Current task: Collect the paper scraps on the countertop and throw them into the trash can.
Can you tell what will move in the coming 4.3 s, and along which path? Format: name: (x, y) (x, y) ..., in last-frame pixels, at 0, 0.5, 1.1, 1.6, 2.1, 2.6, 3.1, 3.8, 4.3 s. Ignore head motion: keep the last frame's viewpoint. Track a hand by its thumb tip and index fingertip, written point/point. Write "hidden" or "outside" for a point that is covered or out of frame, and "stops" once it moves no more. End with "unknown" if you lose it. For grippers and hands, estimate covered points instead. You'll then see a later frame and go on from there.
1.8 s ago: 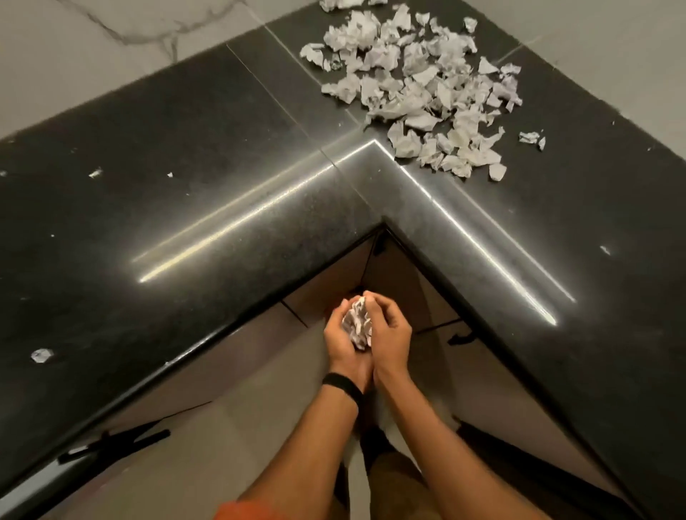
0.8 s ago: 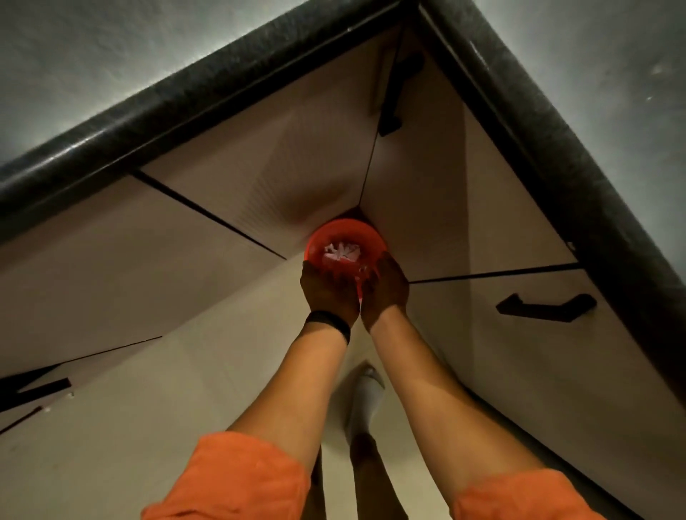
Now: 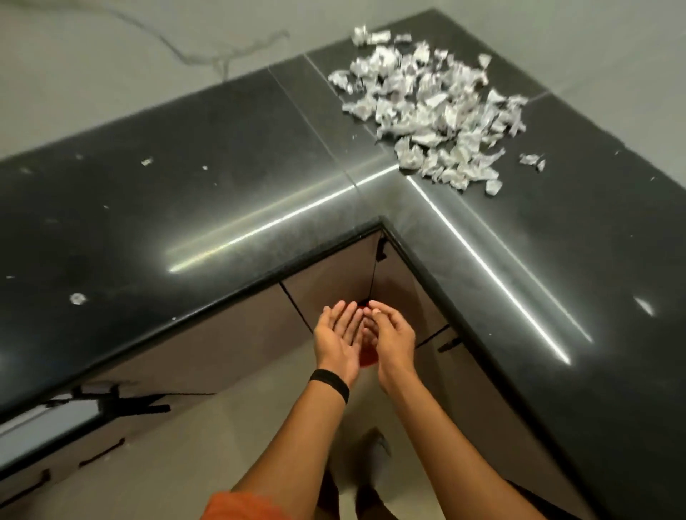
handful of white paper scraps: hidden hidden (403, 141) (406, 161) (381, 134) (367, 143) (389, 142) (393, 152) (406, 150)
left hand: (332, 309)/(350, 304) (352, 246)/(371, 244) (362, 147)/(380, 155) (362, 127)/(379, 136) (381, 120)/(401, 136) (365, 122)/(379, 125) (396, 128)/(408, 134) (401, 132)/(408, 139) (415, 132)/(421, 138)
right hand: (375, 314)/(369, 306) (395, 266)/(387, 258) (400, 173)/(400, 163) (410, 168)/(408, 158) (380, 149)/(386, 125) (395, 162)/(394, 158) (393, 137)/(393, 137) (433, 145)/(432, 145) (450, 152)/(452, 147)

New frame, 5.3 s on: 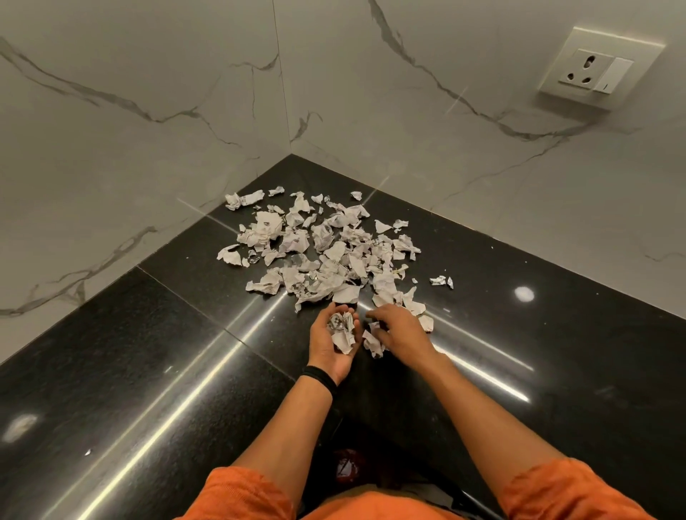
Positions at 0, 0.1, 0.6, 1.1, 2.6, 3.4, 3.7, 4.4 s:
handful of white paper scraps: (342, 331) (341, 333) (346, 335) (341, 337) (366, 336) (355, 337) stops
left hand: (340, 305)/(350, 309) (337, 306)/(349, 311) (343, 305)/(358, 309) (336, 310)/(348, 313) (364, 312)/(380, 316) (349, 310)/(358, 316) (356, 312)/(363, 318) (346, 309)/(355, 319)
right hand: (374, 329)/(365, 318) (372, 331)/(364, 325) (349, 322)/(351, 317) (373, 346)/(369, 340) (370, 336)/(365, 324) (391, 351)/(388, 336) (395, 337)/(393, 333) (378, 374)/(374, 357)

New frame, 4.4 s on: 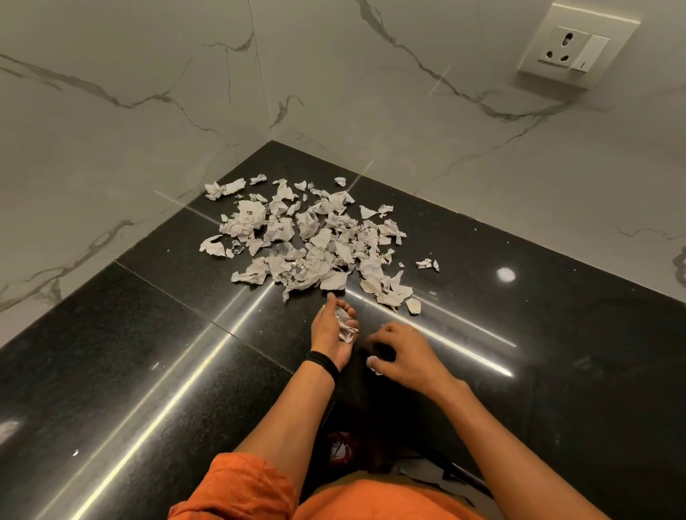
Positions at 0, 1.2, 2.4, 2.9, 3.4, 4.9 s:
handful of white paper scraps: (345, 326) (365, 322) (358, 323) (356, 327) (358, 323) (341, 317)
left hand: (334, 295)/(343, 305) (357, 295)/(364, 301) (346, 296)/(358, 301) (338, 296)/(352, 307) (342, 292)/(360, 301) (325, 291)/(339, 295)
right hand: (368, 357)/(364, 341) (414, 317)/(410, 314) (398, 297)/(398, 293) (389, 305)/(383, 296) (384, 303)/(381, 296) (365, 303)/(367, 296)

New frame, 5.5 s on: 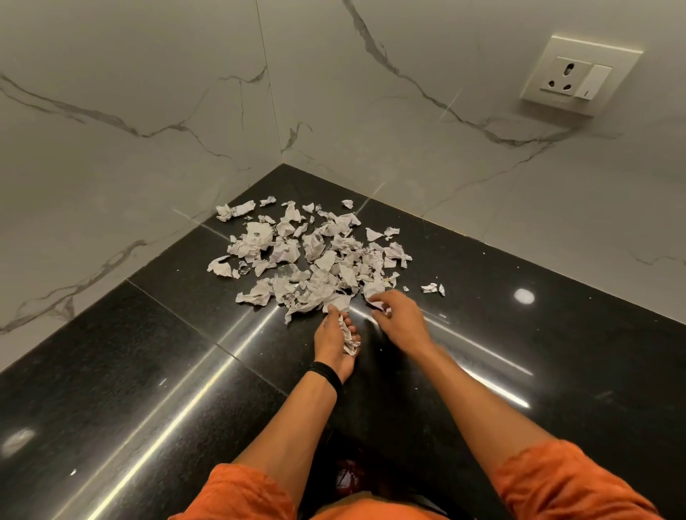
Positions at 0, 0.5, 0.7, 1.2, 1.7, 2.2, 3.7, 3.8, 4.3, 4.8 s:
handful of white paper scraps: (348, 337) (346, 340) (351, 336) (341, 341) (356, 339) (354, 334) (389, 315) (392, 317) stops
small crumpled paper scrap: (430, 288) (430, 288) (430, 288) (430, 288) (430, 288) (430, 288) (430, 288) (430, 288) (429, 290) (416, 312)
left hand: (334, 308)/(348, 316) (332, 311)/(347, 316) (340, 306)/(354, 315) (328, 312)/(338, 318) (349, 310)/(356, 314) (344, 308)/(354, 311) (388, 299)/(398, 302) (394, 299)/(401, 305) (392, 289)/(396, 294) (399, 295)/(403, 299)
right hand: (373, 311)/(370, 298) (381, 314)/(383, 302) (349, 330)/(348, 324) (377, 318)/(371, 308) (355, 328)/(353, 320) (388, 307)/(381, 299) (395, 307)/(394, 302) (395, 311)/(393, 305) (431, 290)/(425, 285) (399, 309)/(395, 301)

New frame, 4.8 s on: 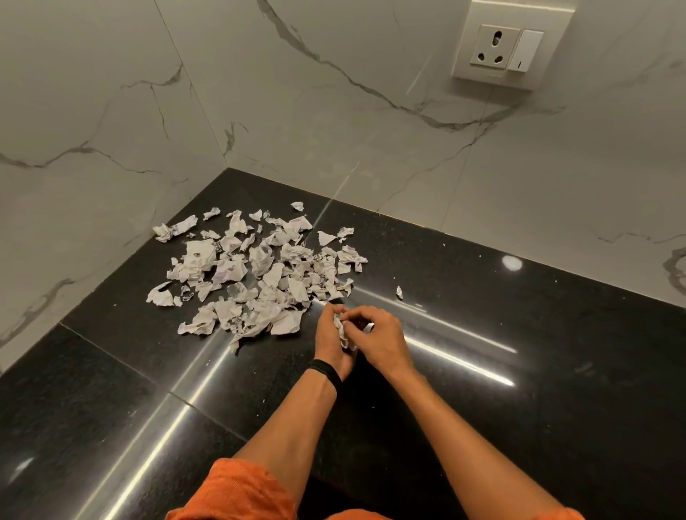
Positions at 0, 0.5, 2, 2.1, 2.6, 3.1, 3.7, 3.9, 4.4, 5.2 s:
handful of white paper scraps: (343, 331) (345, 331) (294, 352) (293, 352) (310, 339) (317, 360) (336, 479) outside (336, 501) (335, 488)
left hand: (348, 308)/(351, 313) (341, 304)/(337, 314) (254, 340)/(252, 347) (252, 340)/(251, 347) (265, 340)/(275, 339) (268, 374)/(277, 382) outside outside outside outside
right hand: (345, 326)/(340, 319) (393, 297)/(388, 287) (297, 341)/(289, 327) (304, 345)/(298, 340) (275, 358)/(267, 344) (252, 406)/(261, 406) outside outside outside outside

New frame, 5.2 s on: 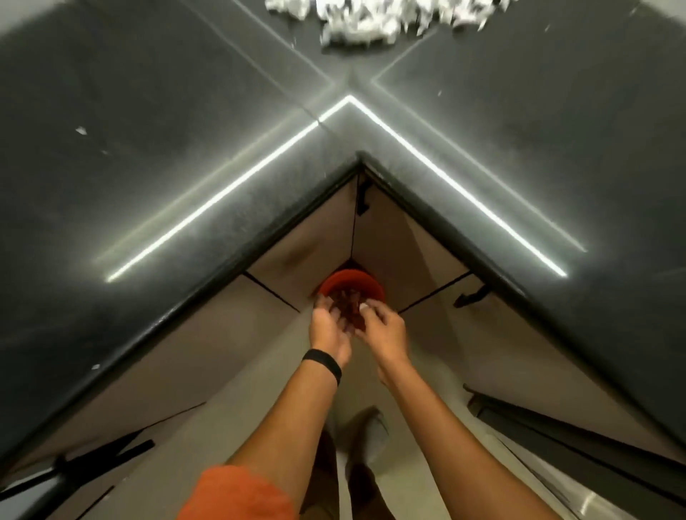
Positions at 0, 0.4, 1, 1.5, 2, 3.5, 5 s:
small bunch of white paper scraps: (359, 34) (359, 34) (359, 34) (359, 34) (363, 61) (332, 47) (301, 44)
left hand: (327, 295)/(343, 293) (318, 253)/(354, 244) (291, 89)/(328, 91) (294, 1)/(325, 11) outside/(322, 6) (320, 14)/(348, 10) (269, 16)/(298, 26)
right hand: (362, 306)/(360, 298) (387, 283)/(375, 271) (350, 124)/(341, 105) (373, 45)/(368, 15) (377, 52)/(378, 52) (329, 25)/(318, 3) (309, 11)/outside

